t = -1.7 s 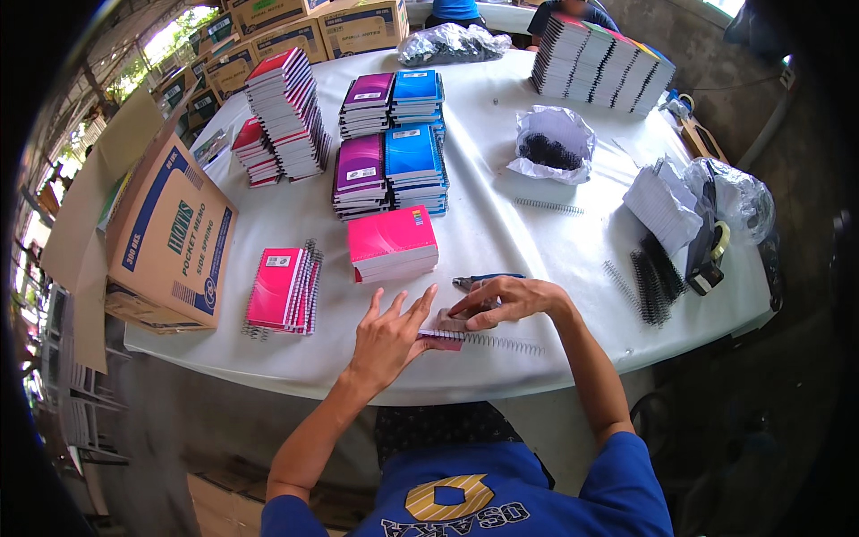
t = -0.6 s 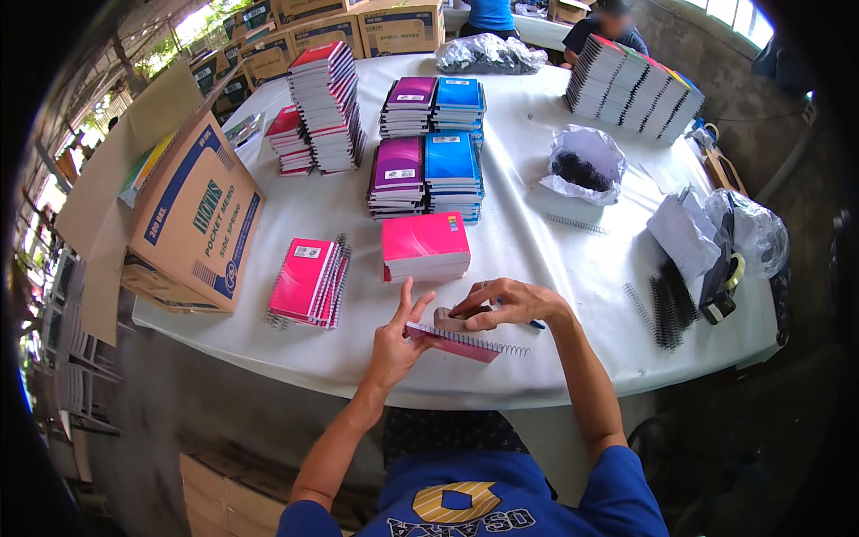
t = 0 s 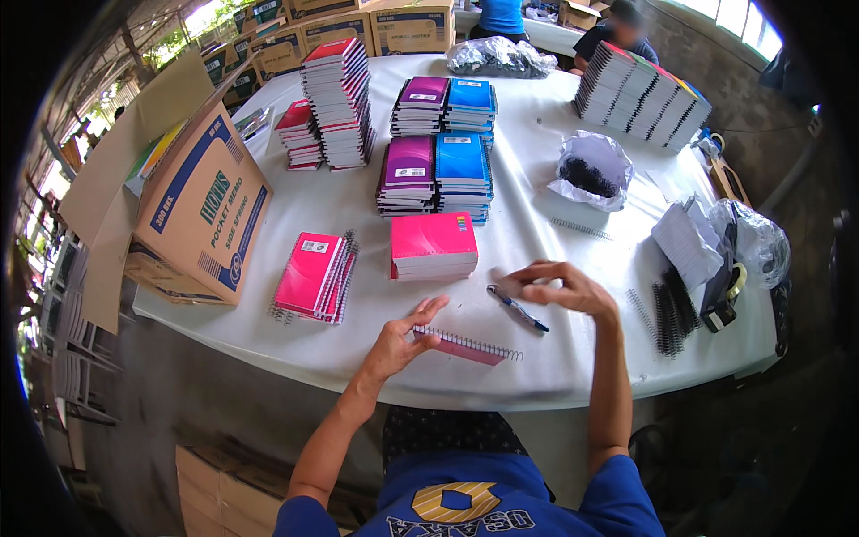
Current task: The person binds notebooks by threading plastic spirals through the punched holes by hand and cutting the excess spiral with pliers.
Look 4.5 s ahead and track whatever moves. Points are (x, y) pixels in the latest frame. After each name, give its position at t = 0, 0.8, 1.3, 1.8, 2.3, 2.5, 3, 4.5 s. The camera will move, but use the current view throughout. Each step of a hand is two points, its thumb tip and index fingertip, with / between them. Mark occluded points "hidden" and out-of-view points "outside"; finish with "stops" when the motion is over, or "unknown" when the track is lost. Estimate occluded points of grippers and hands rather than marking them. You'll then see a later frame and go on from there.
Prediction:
brown rubber pad: (523, 286) (567, 257) stops
blue-handled pliers: (513, 305) (474, 349) (479, 344) (534, 305) stops
pink notebook: (459, 348) (448, 307) (419, 302) (314, 261) (305, 266) stops
pink notebook: (432, 235) (432, 235) (432, 235) (432, 235) (445, 233) (441, 252) (467, 331) (463, 334)
black spiral coil: (466, 342) (455, 307) (427, 302) (328, 267) hidden hidden hidden hidden
left hand: (442, 344)/(440, 302) (439, 337)/(443, 294) (415, 325)/(411, 285) (343, 307)/(336, 248) (419, 300)/(392, 254) (446, 299)/(422, 269) (442, 335)/(449, 291) (494, 341)/(495, 300)
right hand: (524, 298)/(514, 282) (467, 368)/(461, 338) (482, 349)/(469, 339) (479, 243)/(493, 239) (473, 237)/(489, 240) (464, 285)/(466, 288) (483, 333)/(488, 319) (683, 280)/(675, 270)

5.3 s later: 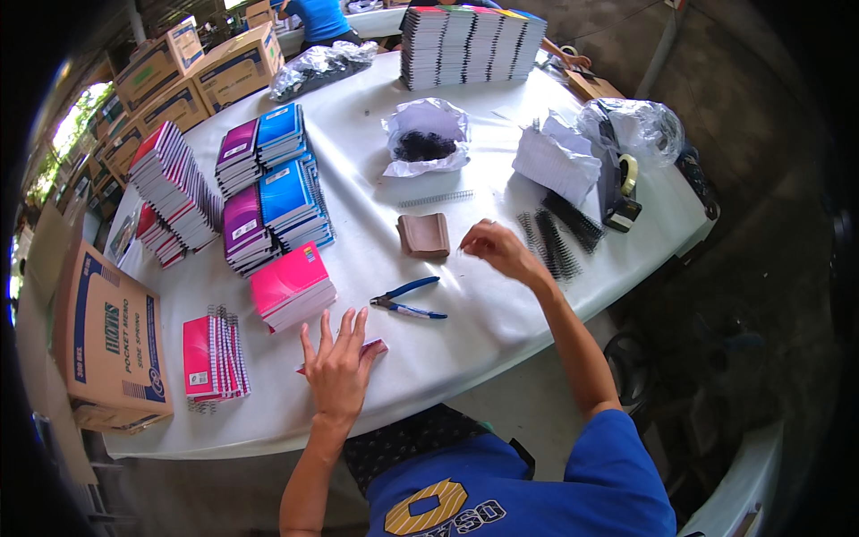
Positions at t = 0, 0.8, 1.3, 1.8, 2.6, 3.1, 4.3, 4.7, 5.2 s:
brown rubber pad: (424, 235) (424, 235) (421, 235) (394, 329) (367, 329) (355, 332) (456, 241) stops
blue-handled pliers: (403, 298) (403, 298) (403, 298) (403, 298) (403, 298) (403, 298) (374, 373) (378, 394) (396, 302)
pink notebook: (346, 357) (344, 355) (354, 371) (355, 361) (349, 361) (349, 362) (338, 338) (332, 341) (177, 340)
black spiral coil: (472, 255) (417, 330) (428, 356) (420, 350) (392, 349) (363, 355) (352, 334) (348, 334) (184, 332)
left hand: (382, 348)/(362, 309) (380, 348)/(366, 308) (394, 377)/(403, 344) (373, 366)/(349, 305) (356, 359)/(296, 303) (349, 360)/(293, 313) (358, 367)/(330, 331) (350, 367)/(326, 332) (191, 362)/(173, 326)
right hand: (469, 252)/(463, 247) (398, 339)/(390, 332) (432, 268)/(424, 245) (404, 325)/(377, 327) (373, 337)/(362, 329) (356, 334)/(341, 331) (390, 383)/(368, 360) (379, 395)/(365, 383) (382, 317)/(370, 286)

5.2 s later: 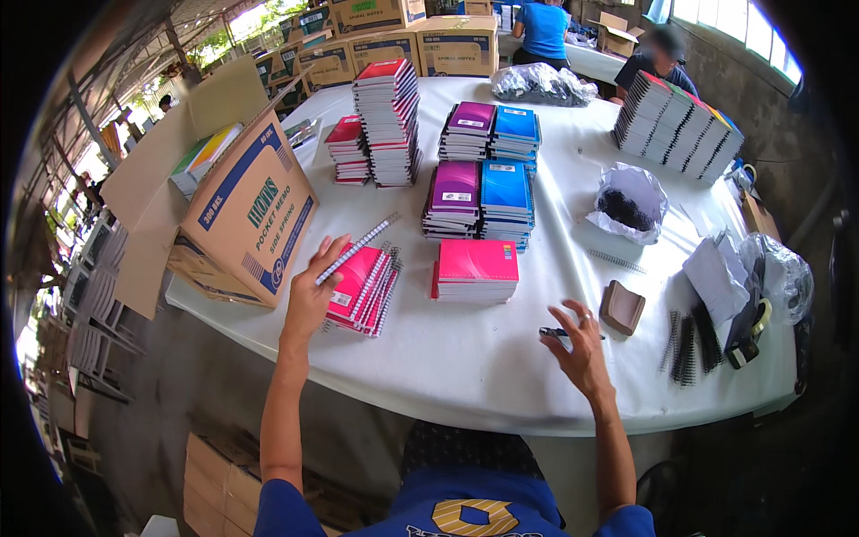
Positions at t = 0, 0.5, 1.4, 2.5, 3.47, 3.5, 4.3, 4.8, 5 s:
brown rubber pad: (621, 307) (621, 307) (621, 307) (621, 307) (621, 307) (621, 307) (621, 307) (532, 362) (531, 355)
blue-handled pliers: (564, 333) (579, 344) stops
pink notebook: (352, 252) (339, 262) (352, 277) stops
pink notebook: (478, 260) (478, 260) (491, 260) (479, 360) (483, 361) (482, 361) (467, 369) (477, 373) (483, 370)
black spiral coil: hidden hidden hidden hidden (549, 356) (547, 356) (543, 375) (547, 377) (554, 379)
left hand: (349, 278)/(346, 237) (315, 242)/(326, 231) (462, 299)/(432, 262) (490, 370)/(506, 330) (497, 363)/(511, 329) (497, 363)/(509, 329) (501, 383)/(520, 360) (481, 376)/(505, 326) (481, 373)/(504, 328)
right hand: (541, 338)/(548, 308) (357, 300)/(348, 281) (519, 280)/(517, 287) (664, 322)/(674, 326) (537, 359)/(533, 345) (536, 360)/(531, 346) (566, 353)/(565, 336) (558, 367)/(541, 354) (558, 366)/(534, 355)

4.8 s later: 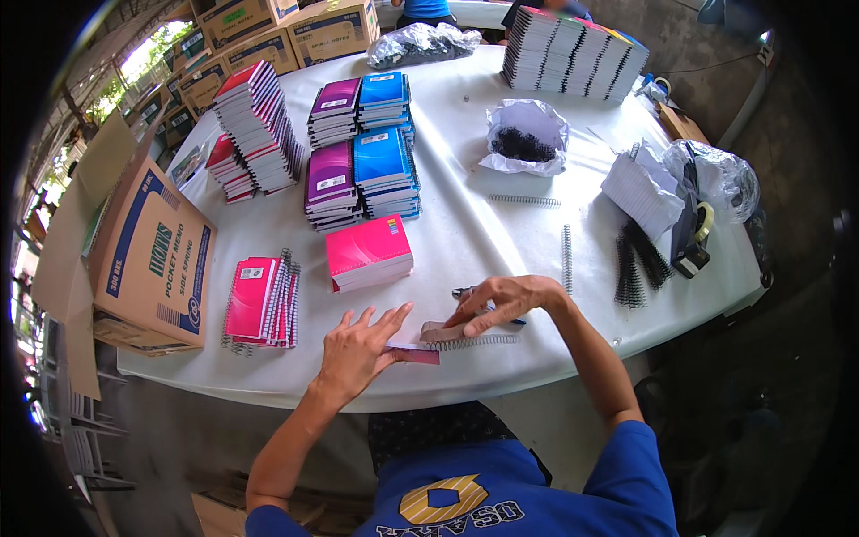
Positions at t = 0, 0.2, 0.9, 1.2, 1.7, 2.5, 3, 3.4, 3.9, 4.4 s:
brown rubber pad: (450, 330) (446, 324) (429, 320) (430, 313) (409, 324) (495, 238) (508, 229) stops
blue-handled pliers: (472, 295) (472, 295) (472, 295) (472, 295) (472, 295) (472, 295) (435, 358) (437, 370) (472, 283) (489, 288)
pink notebook: (403, 354) (407, 350) (400, 347) (397, 341) (396, 344) (398, 327) (402, 308) (405, 309) (252, 288) (249, 293)
black spiral coil: (472, 341) (479, 342) (451, 336) (444, 332) (425, 342) (404, 311) (417, 307) (421, 307) (272, 289) hidden
left hand: (406, 357)/(412, 300) (406, 354)/(411, 303) (407, 351)/(395, 288) (397, 341)/(347, 280) (397, 345)/(349, 284) (396, 342)/(389, 303) (419, 342)/(400, 304) (414, 338)/(399, 301) (276, 334)/(265, 285) (351, 329)/(339, 288)
right hand: (478, 329)/(461, 318) (475, 328)/(452, 321) (455, 325)/(439, 316) (455, 315)/(432, 310) (430, 329)/(420, 318) (507, 254)/(503, 237) (454, 362)/(443, 336) (441, 363)/(429, 357) (477, 285)/(476, 264) (403, 227)/(421, 231)

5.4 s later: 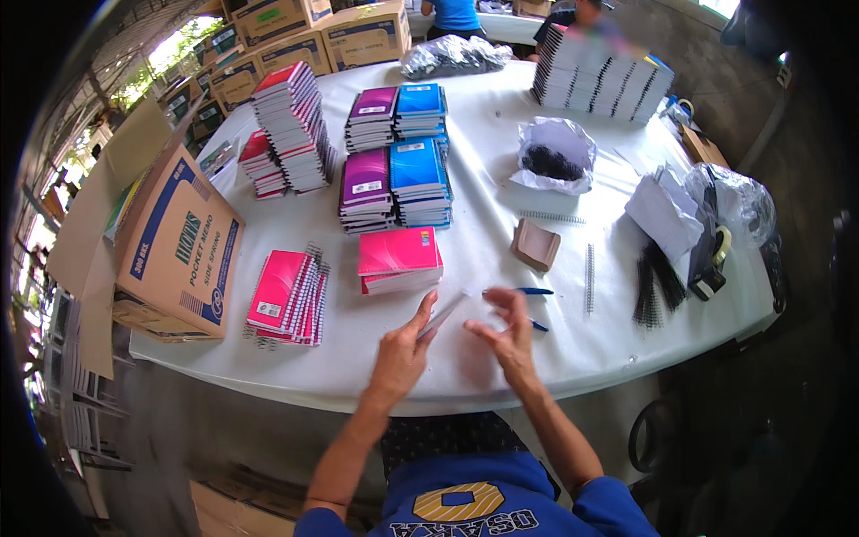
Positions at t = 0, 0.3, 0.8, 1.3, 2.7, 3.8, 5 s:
brown rubber pad: (536, 244) (536, 244) (536, 244) (536, 244) (525, 262) (467, 316) (477, 291)
pink notebook: (440, 315) (431, 335) (427, 342) (432, 340) (442, 351) (438, 341) (436, 340)
black spiral coil: (589, 278) (589, 278) (589, 278) (526, 322) (512, 356) (484, 338) (440, 330)
left hand: (432, 324)/(423, 292) (418, 342)/(399, 293) (464, 349)/(460, 302) (463, 345)/(465, 302) (460, 360)/(464, 308) (438, 348)/(433, 289) (422, 340)/(399, 286)
right hand: (460, 325)/(482, 293) (448, 343)/(450, 329) (473, 338)/(473, 318) (504, 320)/(498, 308) (524, 281)/(512, 271) (481, 324)/(461, 316) (490, 297)/(478, 287)

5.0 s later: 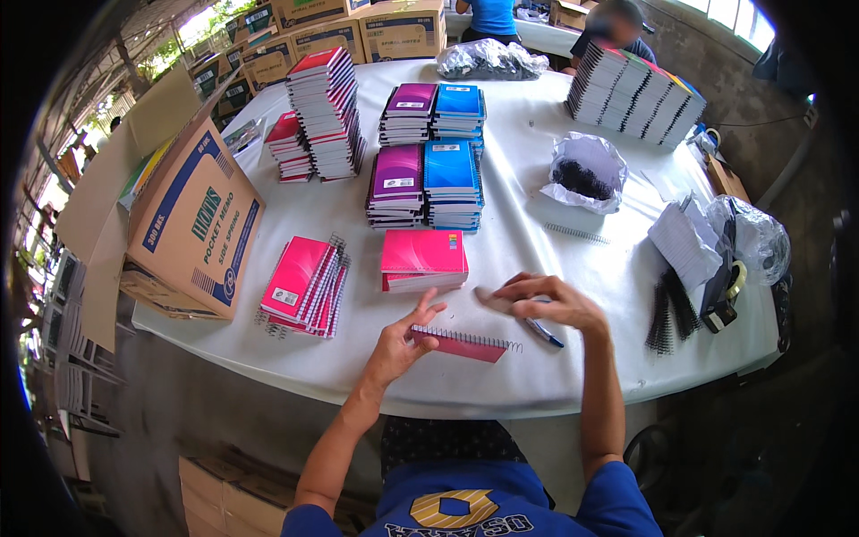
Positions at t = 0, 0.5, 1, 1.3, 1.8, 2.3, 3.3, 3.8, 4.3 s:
brown rubber pad: (503, 301) (561, 262) stops
blue-handled pliers: (534, 322) (541, 309) (472, 362) (480, 354) (545, 311) stops
pink notebook: (458, 346) (465, 332) (451, 312) (422, 300) (304, 247) (294, 281) (296, 270) stops
pink notebook: (423, 251) (423, 251) (423, 251) (423, 251) (423, 251) (423, 251) (440, 285) (440, 340) (439, 341)
black spiral coil: (467, 337) (468, 316) (458, 312) (431, 307) (294, 243) (316, 282) hidden hidden hidden
left hand: (442, 344)/(424, 287) (445, 337)/(446, 307) (425, 346)/(437, 300) (405, 328)/(408, 285) (267, 278)/(272, 233) (285, 265)/(286, 246) (440, 318)/(400, 285) (426, 333)/(413, 287) (475, 340)/(477, 302)
right hand: (516, 309)/(503, 297) (531, 328)/(534, 298) (469, 379)/(461, 351) (487, 355)/(470, 341) (438, 298)/(449, 235) (345, 283)/(342, 261) (467, 316)/(465, 323) (452, 346)/(453, 336) (565, 239)/(562, 229)

